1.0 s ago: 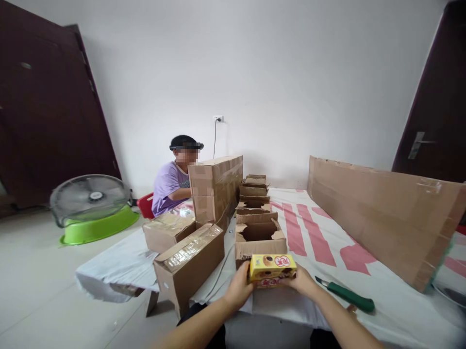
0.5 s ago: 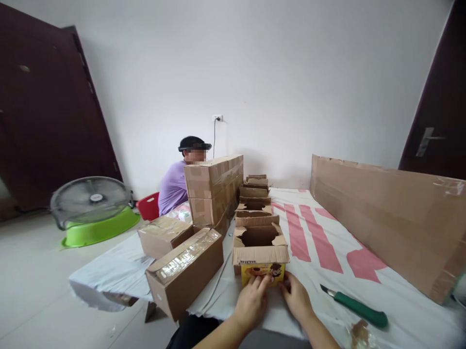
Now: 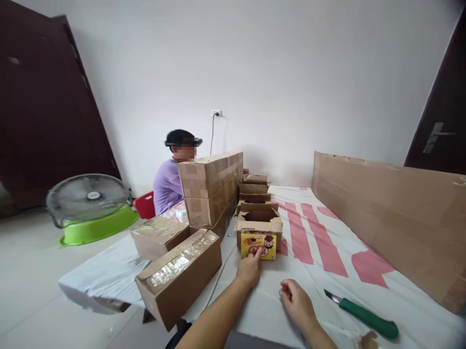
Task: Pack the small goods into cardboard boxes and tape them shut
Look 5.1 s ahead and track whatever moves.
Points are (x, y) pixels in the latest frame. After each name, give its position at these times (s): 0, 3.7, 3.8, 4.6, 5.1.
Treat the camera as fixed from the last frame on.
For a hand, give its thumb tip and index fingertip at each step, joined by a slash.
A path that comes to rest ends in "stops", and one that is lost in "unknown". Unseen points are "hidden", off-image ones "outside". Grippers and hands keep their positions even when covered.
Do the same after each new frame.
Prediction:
yellow snack box: (258, 246) (246, 230) stops
open cardboard box with notched flaps: (259, 226) (250, 215) stops
small taped cardboard box: (160, 237) hidden (266, 285) (273, 287) (275, 286)
small taped cardboard box: (181, 274) (185, 286) stops
green utility knife: (363, 315) (363, 315) (363, 315) (353, 307) (294, 258)
left hand: (258, 264)/(261, 245) (141, 306)/(152, 293) (165, 314)/(171, 299) (237, 309)/(242, 291) (236, 314)/(242, 294)

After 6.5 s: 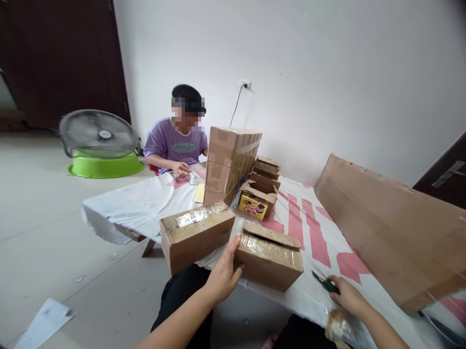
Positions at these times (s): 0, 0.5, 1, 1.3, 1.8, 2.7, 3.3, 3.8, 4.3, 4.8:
small taped cardboard box: (269, 257) (268, 257) (267, 258) (266, 259) (267, 259) (273, 263) (283, 249) (274, 234) stops
green utility knife: (330, 286) (334, 290) (340, 296) stops
red snack packet: hidden hidden hidden (268, 261) (268, 261) (272, 261) (277, 238) (298, 210) (296, 193) (306, 203)
left hand: (238, 263)/(241, 238) (237, 260)/(238, 234) (237, 259)/(240, 239) (235, 256)/(240, 243) (238, 265)/(237, 249) (248, 291)/(258, 271) (254, 251)/(261, 251) (258, 231)/(262, 223) (291, 182)/(294, 194) (300, 209)/(293, 192)
right hand: (332, 289)/(325, 277) (299, 259)/(298, 252) (298, 277)/(291, 273) (289, 278)/(287, 273) (290, 260)/(283, 248) (276, 268)/(271, 261) (298, 236)/(294, 235) (321, 219)/(318, 216) (314, 205)/(306, 205) (318, 217)/(319, 209)

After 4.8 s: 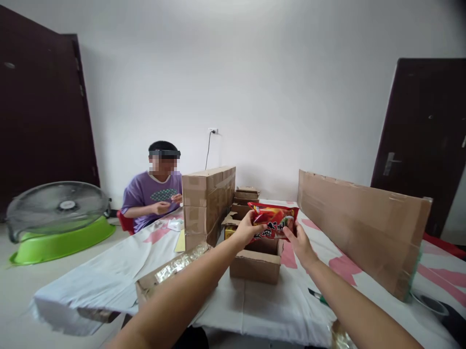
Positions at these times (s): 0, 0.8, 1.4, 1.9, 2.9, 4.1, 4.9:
small taped cardboard box: (256, 260) (257, 250) (256, 253) (255, 252) (255, 252) (256, 251) (242, 244)
red snack packet: (272, 220) (256, 291) stops
left hand: (268, 227)/(261, 214) (235, 250)/(240, 247) (240, 241)/(238, 242) (240, 243)/(240, 244) (239, 243)/(239, 245) (241, 240)/(241, 246) (232, 249)/(234, 248)
right hand: (286, 229)/(288, 222) (272, 288)/(275, 280) (272, 293)/(276, 284) (272, 293)/(276, 285) stops

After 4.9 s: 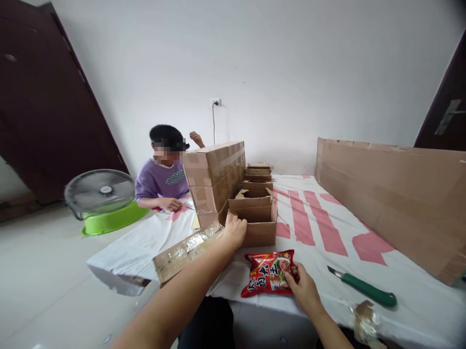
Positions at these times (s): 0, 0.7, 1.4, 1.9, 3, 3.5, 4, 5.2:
small taped cardboard box: (253, 224) (252, 218) (247, 205) stops
small taped cardboard box: (188, 256) (188, 256) (188, 256) (188, 256) (207, 270) (254, 277) (255, 276) (262, 272)
green utility knife: (365, 288) (365, 288) (365, 288) (365, 288) (365, 288) (351, 284) hidden (305, 249)
red snack packet: (270, 273) (255, 254) (243, 228) stops
left hand: (242, 229)/(245, 227) (261, 265)/(270, 257) (251, 233)/(258, 226) (258, 272)/(258, 248) (193, 291)/(186, 263) (236, 283)/(239, 248) (240, 279)/(239, 249) (239, 267)/(239, 245)
right hand: (287, 272)/(288, 264) (286, 276)/(282, 266) (284, 276)/(282, 276) (284, 277)/(282, 278) (285, 284)/(282, 280) (357, 283)/(352, 276) unknown

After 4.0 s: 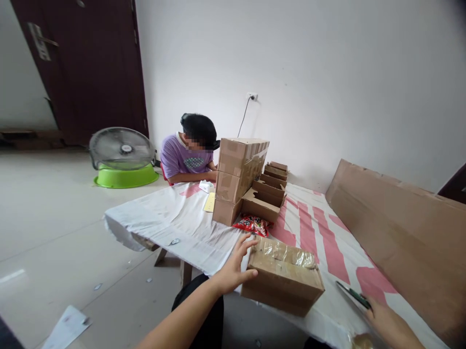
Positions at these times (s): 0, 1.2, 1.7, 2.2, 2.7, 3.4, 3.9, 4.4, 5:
small taped cardboard box: (283, 275) (285, 273) (286, 276) (285, 275) (282, 276) (270, 270) (278, 270) (284, 271) (286, 270)
green utility knife: hidden (330, 265) (310, 264) (334, 266) (340, 287) (348, 314) (348, 314) hidden hidden
left hand: (258, 273)/(257, 244) (255, 261)/(255, 240) (255, 261)/(256, 239) (255, 258)/(255, 238) (256, 280)/(248, 253) (243, 292)/(246, 286) (244, 283)/(247, 280) (263, 257)/(262, 240) (264, 245)/(266, 242)

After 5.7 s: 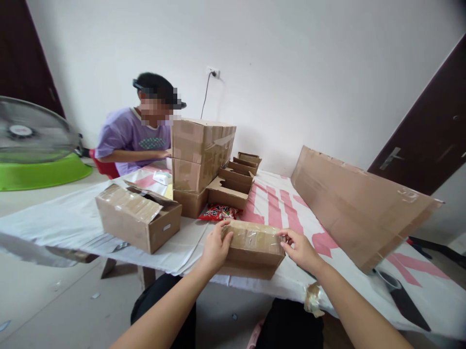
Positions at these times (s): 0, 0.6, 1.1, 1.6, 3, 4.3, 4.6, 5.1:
right hand: (284, 243)/(276, 235) (287, 239)/(282, 241) (283, 244)/(282, 238) (267, 235)/(263, 231) (259, 230)/(256, 234) (243, 233)/(241, 235) stops

